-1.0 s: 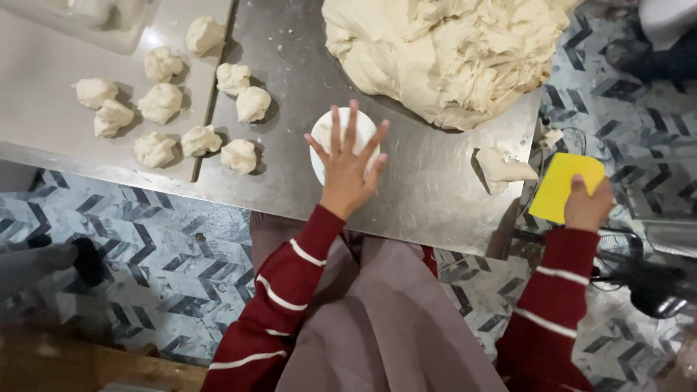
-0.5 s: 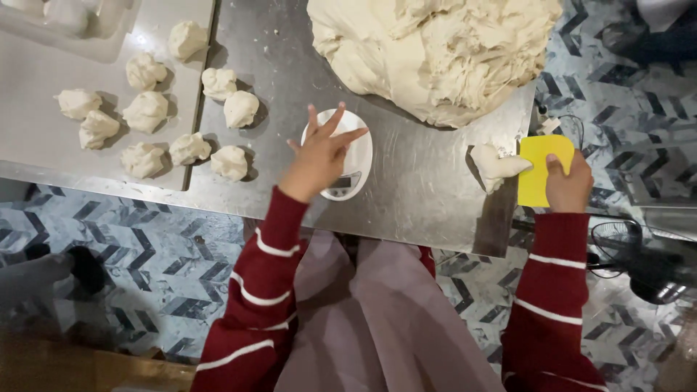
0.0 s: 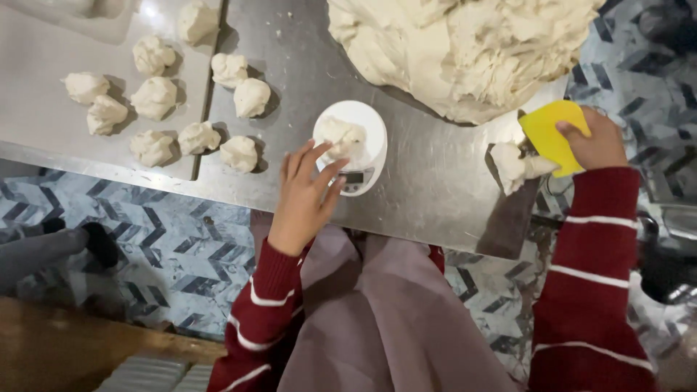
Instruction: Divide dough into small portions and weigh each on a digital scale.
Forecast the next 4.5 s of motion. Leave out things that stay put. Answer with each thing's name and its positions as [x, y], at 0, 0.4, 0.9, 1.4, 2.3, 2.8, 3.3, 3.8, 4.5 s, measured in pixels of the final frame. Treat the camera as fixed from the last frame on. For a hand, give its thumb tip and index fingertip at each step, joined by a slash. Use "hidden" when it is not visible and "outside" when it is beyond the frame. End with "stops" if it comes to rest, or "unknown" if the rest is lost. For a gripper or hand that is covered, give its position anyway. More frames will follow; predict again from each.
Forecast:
yellow plastic dough scraper: [555, 136] [498, 138] [507, 181] [499, 205] [491, 202] [509, 195] [542, 208] [499, 191] [537, 170]
rounded dough portion: [343, 137] [343, 137] [343, 137] [332, 135] [247, 121] [195, 113] stops
small irregular dough piece: [515, 166] [515, 166] [515, 166] [515, 166] [515, 166] [484, 190] [471, 191] [461, 190] [462, 188]
left hand: [342, 185]/[346, 165] [390, 230]/[397, 211] [456, 212]/[458, 186] [366, 156]/[346, 128] [221, 70]/[181, 53] [480, 244]/[482, 167] [479, 227]/[484, 175] [477, 224]/[477, 176] [479, 216]/[477, 176]
right hand: [563, 125]/[571, 118] [498, 144]/[501, 133] [509, 175]/[521, 166] [514, 196]/[517, 183] [507, 198]/[508, 186] [518, 185]/[529, 179] [548, 199]/[561, 193] [517, 183]/[523, 173] [542, 160]/[546, 151]

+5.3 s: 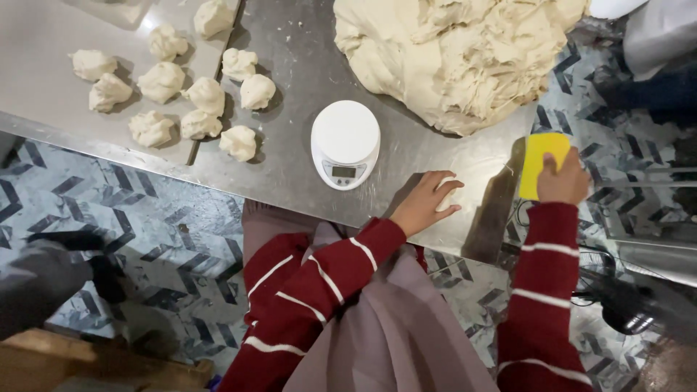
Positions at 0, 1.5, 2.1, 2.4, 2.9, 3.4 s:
yellow plastic dough scraper: [543, 166] [456, 191] [458, 185] [446, 168] [444, 172] [443, 213]
small irregular dough piece: [445, 196] [406, 152] [435, 178] [431, 174] [423, 168] [351, 138]
left hand: [460, 208]/[462, 186] [404, 161]/[407, 129] [427, 191]/[439, 161] [426, 190]/[437, 158] [416, 177]/[419, 152] [356, 151]/[336, 113]
right hand: [555, 156]/[578, 154] [468, 185]/[470, 176] [460, 178]/[473, 178] [445, 171]/[457, 170] [442, 178]/[459, 170] [448, 204]/[457, 204]

